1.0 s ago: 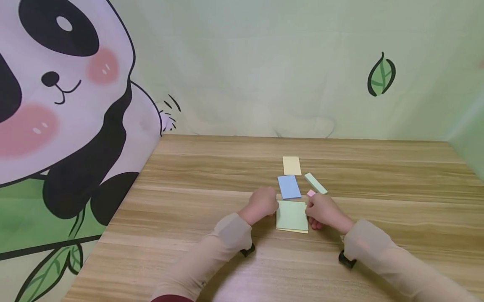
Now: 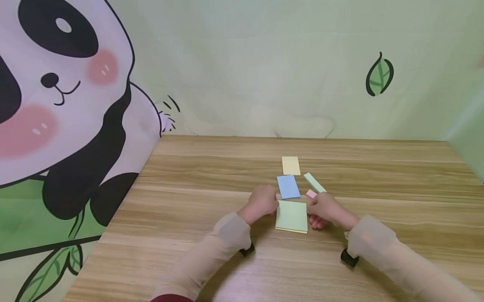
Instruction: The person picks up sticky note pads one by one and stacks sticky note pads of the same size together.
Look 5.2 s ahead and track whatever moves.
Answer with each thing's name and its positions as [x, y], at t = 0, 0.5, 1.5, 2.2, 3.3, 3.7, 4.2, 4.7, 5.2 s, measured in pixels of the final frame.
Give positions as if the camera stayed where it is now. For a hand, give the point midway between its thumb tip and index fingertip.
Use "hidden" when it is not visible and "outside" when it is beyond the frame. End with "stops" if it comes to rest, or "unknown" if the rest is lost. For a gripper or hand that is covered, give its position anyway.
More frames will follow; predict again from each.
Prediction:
left hand: [268, 203] [270, 207] [267, 214] [279, 224] [287, 224] [291, 224] [281, 223] [277, 222] [272, 222]
right hand: [300, 209] [300, 213] [301, 216] [294, 199] [288, 199] [286, 198] [283, 198] [279, 199] [277, 199]

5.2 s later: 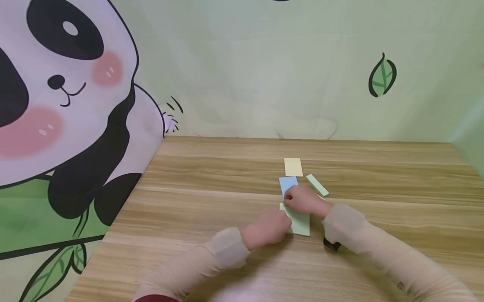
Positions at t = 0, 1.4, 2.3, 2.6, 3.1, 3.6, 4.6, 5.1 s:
left hand: [274, 222] [270, 221] [269, 207] [270, 207] [271, 207] [271, 206] [292, 226] [293, 226]
right hand: [280, 200] [277, 199] [304, 202] [302, 203] [302, 203] [300, 198] [294, 199] [294, 199]

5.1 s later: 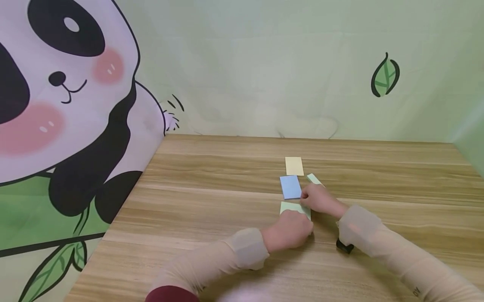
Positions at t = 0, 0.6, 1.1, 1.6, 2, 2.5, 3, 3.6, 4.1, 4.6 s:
left hand: [294, 225] [296, 226] [285, 193] [274, 192] [274, 191] [273, 190] [272, 184] [273, 184] [277, 174] [281, 170]
right hand: [295, 199] [297, 197] [296, 186] [295, 186] [293, 187] [292, 187] [291, 186] [291, 187] [295, 173] [295, 165]

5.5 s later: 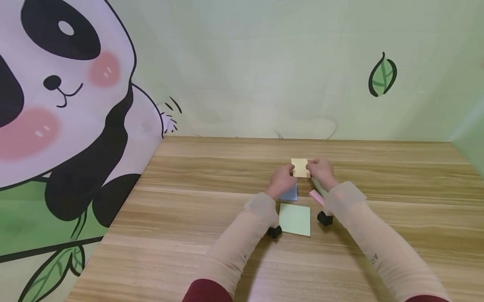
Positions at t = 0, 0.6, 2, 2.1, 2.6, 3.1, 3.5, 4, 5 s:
yellow rectangular sticky note pad: [300, 168] [306, 170] [307, 169] [307, 169] [310, 173] [313, 176] [313, 180] [315, 185] [317, 190]
narrow green sticky note pad: [319, 186] [326, 190] [329, 192] [329, 192] [331, 194] [335, 198] [337, 201] [341, 206] [342, 205]
narrow pink sticky note pad: [318, 198] [318, 198] [318, 198] [318, 198] [323, 202] [325, 203] [325, 205] [328, 208] [330, 210]
left hand: [287, 170] [293, 172] [302, 169] [302, 170] [304, 173] [306, 178] [307, 182] [308, 186] [303, 191]
right hand: [300, 166] [307, 168] [307, 167] [306, 167] [309, 169] [311, 172] [313, 175] [313, 180] [318, 181]

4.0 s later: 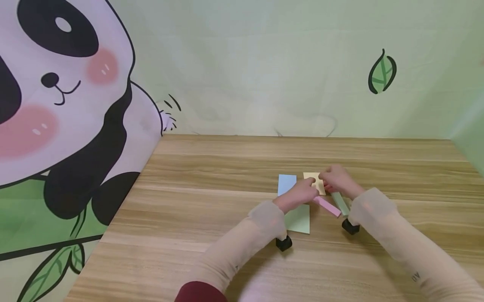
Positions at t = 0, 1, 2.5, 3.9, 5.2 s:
yellow rectangular sticky note pad: [315, 183] [317, 188] [316, 188] [317, 187] [293, 185]
left hand: [307, 183] [302, 189] [302, 202] [297, 214] [292, 219]
right hand: [313, 178] [318, 178] [303, 179] [301, 178] [284, 175]

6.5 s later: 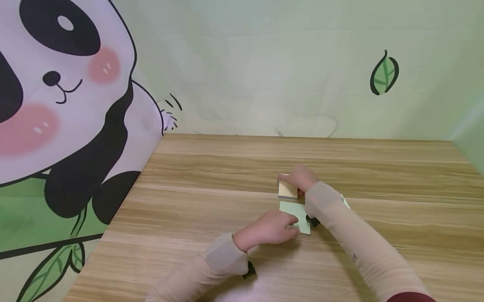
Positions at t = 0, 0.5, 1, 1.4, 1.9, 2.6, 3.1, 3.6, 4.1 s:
left hand: [292, 220] [281, 183] [274, 175] [276, 174] unknown
right hand: [279, 180] [290, 172] [293, 177] [291, 177] [290, 177] [292, 185] [292, 188] stops

